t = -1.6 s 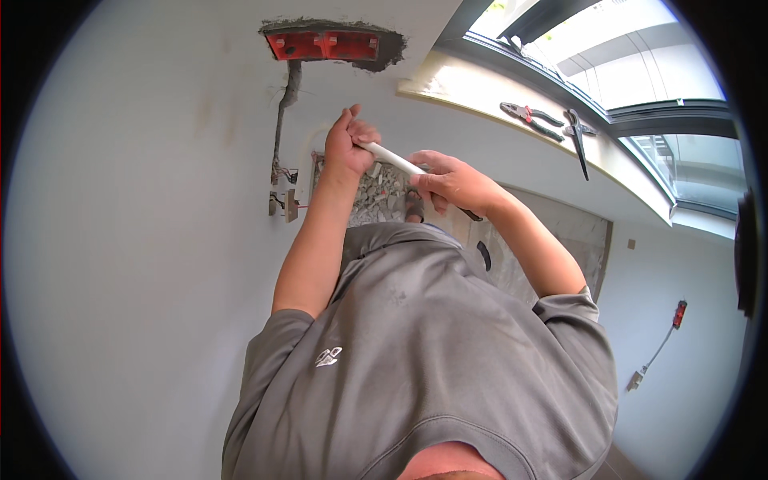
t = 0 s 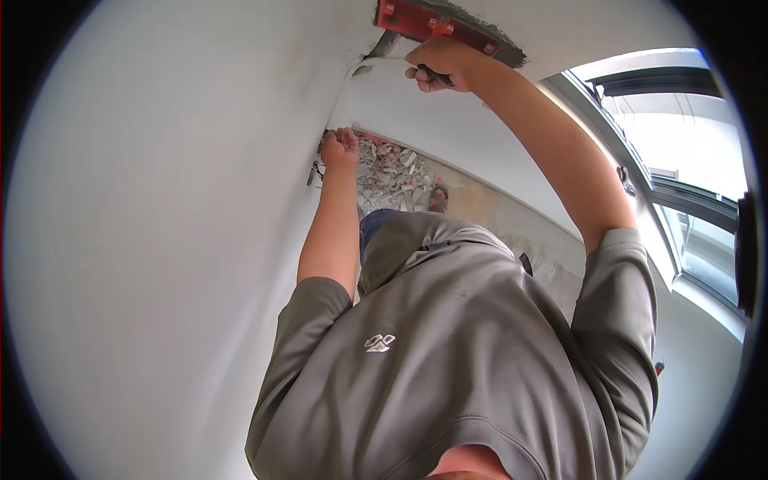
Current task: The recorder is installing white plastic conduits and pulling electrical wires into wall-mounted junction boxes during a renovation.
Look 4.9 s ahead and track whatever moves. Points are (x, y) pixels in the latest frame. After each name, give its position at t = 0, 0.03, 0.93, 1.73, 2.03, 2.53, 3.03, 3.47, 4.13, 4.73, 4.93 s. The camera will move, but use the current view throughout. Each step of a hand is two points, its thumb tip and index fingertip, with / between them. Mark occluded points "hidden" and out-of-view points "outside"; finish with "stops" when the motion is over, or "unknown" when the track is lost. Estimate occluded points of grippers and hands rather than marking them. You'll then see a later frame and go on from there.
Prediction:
bent white plastic conduit: (356, 66) (354, 66) (348, 67) (350, 64) (350, 65) (373, 83) (495, 109) (534, 161) (551, 171) (478, 186) (470, 233)
dark metal bending spring with red pull wire: (434, 76) (433, 75) (415, 45) (402, 32) (407, 53) (499, 131) (621, 210) (657, 240) (660, 187) (647, 189) (643, 189)
right hand: (401, 58)/(402, 63) (401, 58)/(402, 62) (398, 50)/(406, 41) (394, 41)/(398, 37) (391, 53)/(398, 44) (474, 122)/(474, 110) (605, 195)/(606, 172) (652, 210)/(656, 184) (657, 175)/(656, 139) (465, 274)/(461, 263) (471, 299)/(470, 289)

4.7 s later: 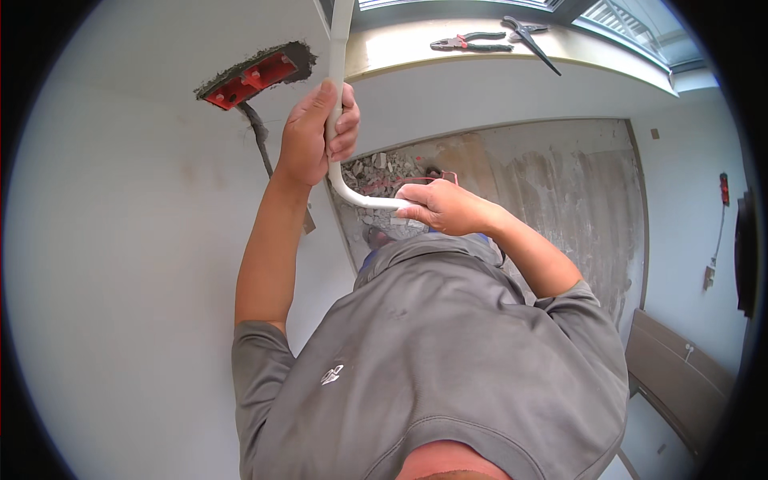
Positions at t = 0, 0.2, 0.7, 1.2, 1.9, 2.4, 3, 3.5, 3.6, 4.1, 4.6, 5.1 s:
bent white plastic conduit: (332, 150) (354, 185) (456, 203) (538, 214) (528, 260) (612, 292) (560, 279) (208, 361) (195, 369) (341, 296) (369, 277) (405, 271)
dark metal bending spring with red pull wire: (489, 13) (494, 22) (506, 43) (634, 133) (663, 138) (713, 188) (676, 160) (535, 235) (570, 205) (582, 228) (655, 197) (598, 201)
left hand: (325, 77)/(348, 104) (335, 101)/(361, 137) (430, 120)/(454, 150) (549, 175)/(540, 193) (552, 165)/(540, 213) (638, 196)/(607, 245) (555, 186)/(558, 225) (96, 244)/(156, 285) (109, 264)/(157, 289) (345, 244)/(343, 259) (377, 237)/(374, 252) (410, 231)/(408, 238)
right hand: (400, 216)/(404, 211) (426, 234)/(429, 226) (507, 251)/(505, 249) (598, 173)/(560, 132) (542, 298)/(531, 276) (585, 320)/(574, 300) (576, 303)/(564, 287) (621, 248)/(619, 254) (627, 241)/(624, 247) (593, 213)/(591, 214) (693, 201)/(689, 201) (618, 188)/(613, 187)

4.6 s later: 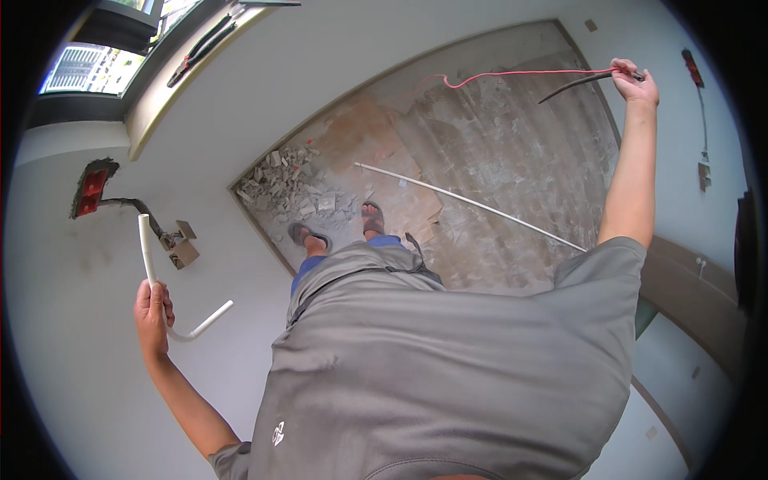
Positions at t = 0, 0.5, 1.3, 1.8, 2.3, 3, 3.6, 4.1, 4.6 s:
bent white plastic conduit: (161, 312) (162, 305) (201, 259) (160, 211) (142, 208) (147, 207) (143, 210) stops
dark metal bending spring with red pull wire: (586, 80) (505, 109) (473, 104) stops
left hand: (155, 282)/(163, 291) (147, 279)/(162, 279) (212, 253)/(213, 233) (204, 262)/(208, 252) (184, 245)/(185, 237) (185, 240)/(182, 230) (180, 240)/(178, 235) (175, 236)/(177, 235) (173, 231)/(174, 232)
right hand: (641, 69)/(633, 68) (518, 84)/(516, 86) (194, 199)/(193, 201) (145, 203)/(145, 195) (128, 212)/(128, 205) (124, 209)/(126, 201) (115, 209)/(117, 201) (114, 207)/(117, 198) (113, 202)/(113, 199)

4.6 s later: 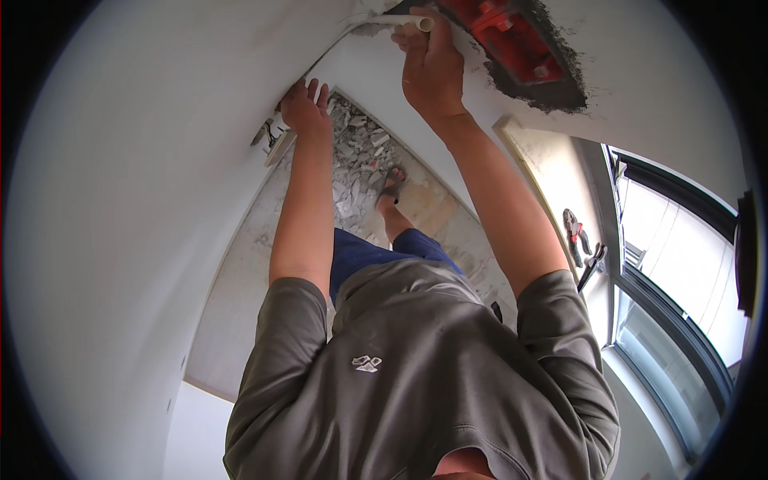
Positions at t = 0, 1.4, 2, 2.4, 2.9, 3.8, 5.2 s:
bent white plastic conduit: (352, 29) (347, 30) (356, 33) (348, 42) (353, 41) (333, 93) (330, 91)
left hand: (300, 82)/(295, 78) (409, 33)/(402, 19) (409, 17)/(401, 15) (400, 9)/(395, 8) (361, 86)/(342, 79) (357, 121)/(355, 120) (333, 74)/(329, 77)
right hand: (416, 23)/(410, 10) (425, 33)/(426, 20) (422, 65)/(423, 15) (415, 65)/(406, 22) (403, 72)/(406, 57) (432, 145)/(432, 136) (397, 174)/(397, 168)

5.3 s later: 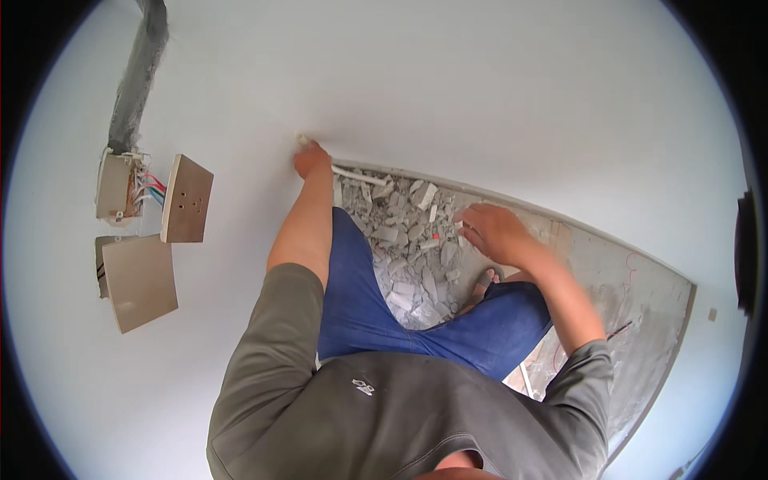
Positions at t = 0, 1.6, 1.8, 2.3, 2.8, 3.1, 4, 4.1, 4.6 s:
bent white plastic conduit: (330, 167) (247, 158) (226, 128) (178, 57) (171, 39) (183, 15) outside outside outside
left hand: (315, 145)/(316, 153) (266, 183)/(293, 154) (203, 182)/(233, 129) (127, 151)/(138, 94) (111, 133)/(115, 85) (117, 115)/(125, 57) (139, 15)/outside (148, 11)/outside (162, 11)/outside
right hand: (467, 232)/(462, 221) (178, 36)/(196, 42) unknown

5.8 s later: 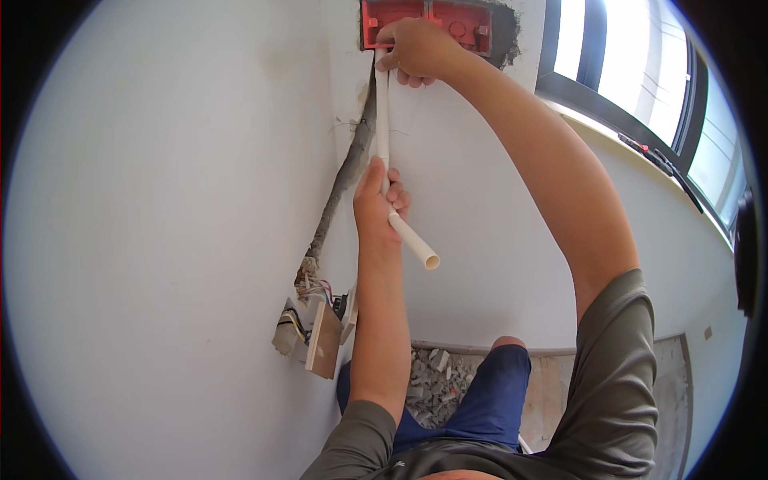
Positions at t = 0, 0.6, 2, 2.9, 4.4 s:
bent white plastic conduit: (384, 162) (370, 177) (424, 249) (418, 265) (373, 189)
left hand: (373, 162)/(385, 159) (367, 215)/(376, 199) (422, 279)/(434, 269) (407, 275)/(421, 277) (393, 275)/(408, 254)
right hand: (385, 60)/(382, 57) (386, 52)/(394, 50) (457, 115)/(453, 99) (456, 111)/(434, 100) (395, 143)/(402, 139)

